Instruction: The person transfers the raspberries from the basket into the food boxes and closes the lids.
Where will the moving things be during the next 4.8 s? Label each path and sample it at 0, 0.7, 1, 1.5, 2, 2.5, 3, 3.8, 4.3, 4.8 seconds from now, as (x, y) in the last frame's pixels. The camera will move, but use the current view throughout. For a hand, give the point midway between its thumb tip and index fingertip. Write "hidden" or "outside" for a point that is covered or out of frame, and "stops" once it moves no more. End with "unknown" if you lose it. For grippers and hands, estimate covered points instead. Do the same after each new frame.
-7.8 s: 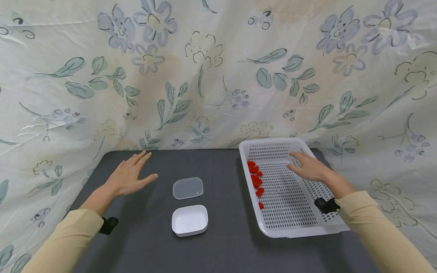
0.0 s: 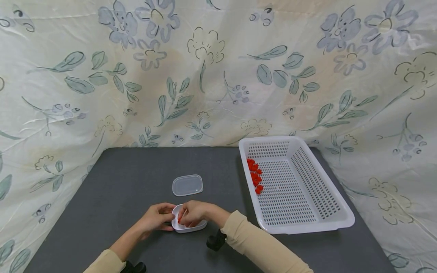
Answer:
right hand: (181, 223) (188, 204) (205, 181) (249, 162) (265, 177) (269, 191) (264, 193) (260, 193) (258, 193) (261, 189)

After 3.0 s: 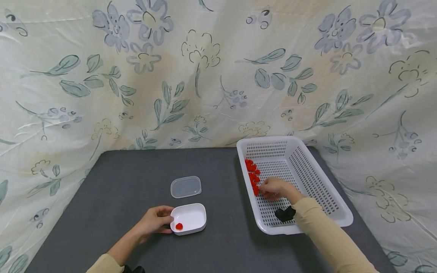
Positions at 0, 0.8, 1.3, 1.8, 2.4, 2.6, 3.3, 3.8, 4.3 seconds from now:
red raspberry: (256, 192) (257, 193) (257, 194) (259, 191) (260, 171) (256, 166) (229, 169) (212, 181) (197, 197)
right hand: (263, 192) (258, 193) (256, 193) (259, 189) (261, 168) (256, 164) (228, 167) (210, 179) (196, 197)

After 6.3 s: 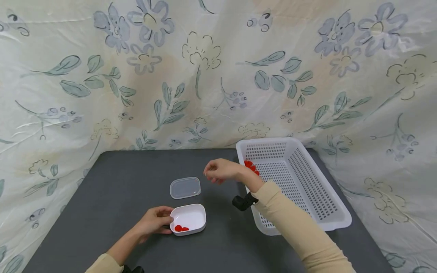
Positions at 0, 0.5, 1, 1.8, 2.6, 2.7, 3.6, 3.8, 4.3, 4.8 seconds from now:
red raspberry: (254, 191) (254, 191) (254, 191) (254, 191) (254, 193) (255, 193) (257, 176) (255, 173) (236, 172) (216, 177)
right hand: (207, 176) (246, 163) (260, 184) (258, 192) (253, 192) (253, 192) (258, 173) (256, 169) (237, 171) (216, 176)

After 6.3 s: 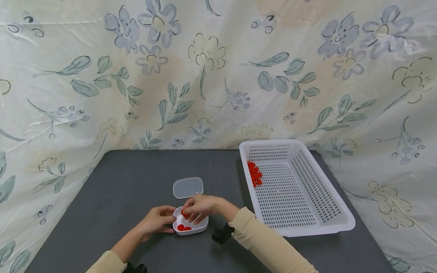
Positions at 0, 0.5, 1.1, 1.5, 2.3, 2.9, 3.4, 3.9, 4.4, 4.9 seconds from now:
right hand: (183, 215) (183, 218) (183, 213) (189, 195) (224, 158) (252, 156) (259, 171) (260, 180) (257, 181) (256, 182)

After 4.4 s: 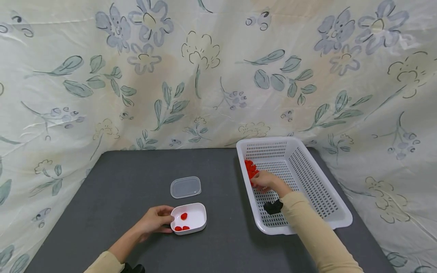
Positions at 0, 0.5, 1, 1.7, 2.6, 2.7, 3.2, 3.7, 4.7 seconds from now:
red raspberry: (253, 184) (253, 185) (253, 184) (252, 166) (223, 167) (219, 170) (206, 184) (192, 203) (179, 222)
right hand: (253, 184) (253, 184) (253, 183) (252, 164) (222, 166) (218, 168) (205, 184) (190, 204) (182, 221)

